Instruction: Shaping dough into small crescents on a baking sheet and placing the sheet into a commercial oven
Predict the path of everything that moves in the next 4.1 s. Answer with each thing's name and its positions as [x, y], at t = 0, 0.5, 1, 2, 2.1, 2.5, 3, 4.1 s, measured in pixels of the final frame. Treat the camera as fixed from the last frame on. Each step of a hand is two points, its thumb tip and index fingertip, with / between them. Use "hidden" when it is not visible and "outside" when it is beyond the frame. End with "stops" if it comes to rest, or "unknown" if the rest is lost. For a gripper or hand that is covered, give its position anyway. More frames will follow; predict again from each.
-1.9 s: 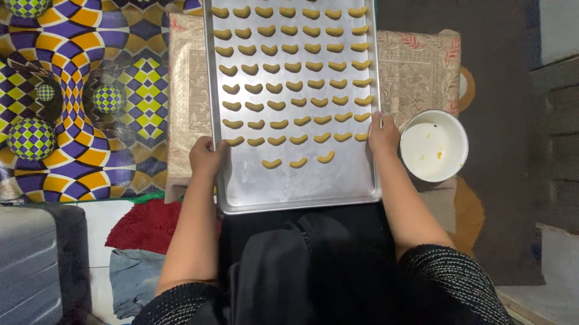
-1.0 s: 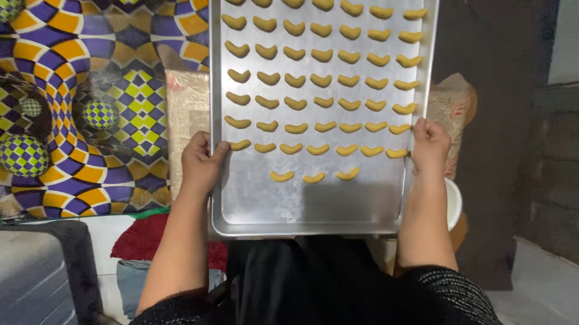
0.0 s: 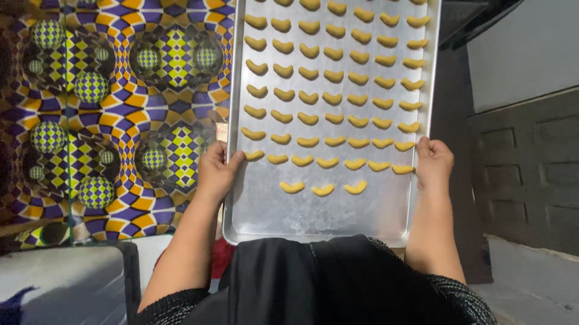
metal baking sheet with dough crescents: [333, 104] [357, 94] [358, 98] [322, 108] [326, 105] [294, 105] [228, 87] [201, 143]
left hand: [243, 150]/[233, 155] [264, 138]/[254, 141] [262, 137]/[253, 140] [215, 135]/[203, 136] [217, 135]/[204, 137] [179, 128]/[165, 130] [106, 97]/[91, 97] [60, 145]/[43, 147]
right hand: [424, 138]/[418, 147] [443, 140]/[437, 147] [443, 147]/[437, 155] [407, 172]/[402, 178] [410, 174]/[404, 179] [383, 180]/[375, 186] [319, 168]/[314, 176] [305, 227]/[301, 232]

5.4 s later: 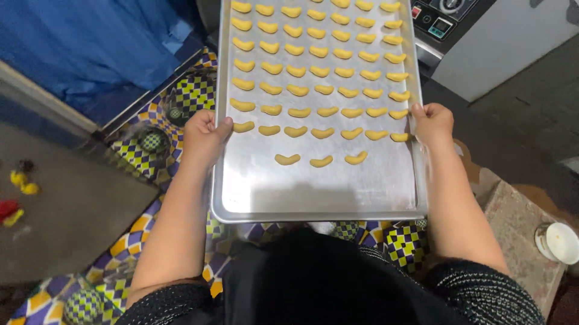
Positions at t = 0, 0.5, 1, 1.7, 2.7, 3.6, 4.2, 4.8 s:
metal baking sheet with dough crescents: [318, 79] [314, 16] outside outside outside outside stops
left hand: [231, 119]/[222, 126] [229, 39]/[220, 43] outside outside outside [240, 27]/[253, 9] outside outside
right hand: [417, 108]/[418, 117] [405, 57]/[407, 66] [376, 20]/[392, 18] [291, 0]/[292, 8] outside [280, 34]/[280, 35] [300, 9]/[304, 10] outside

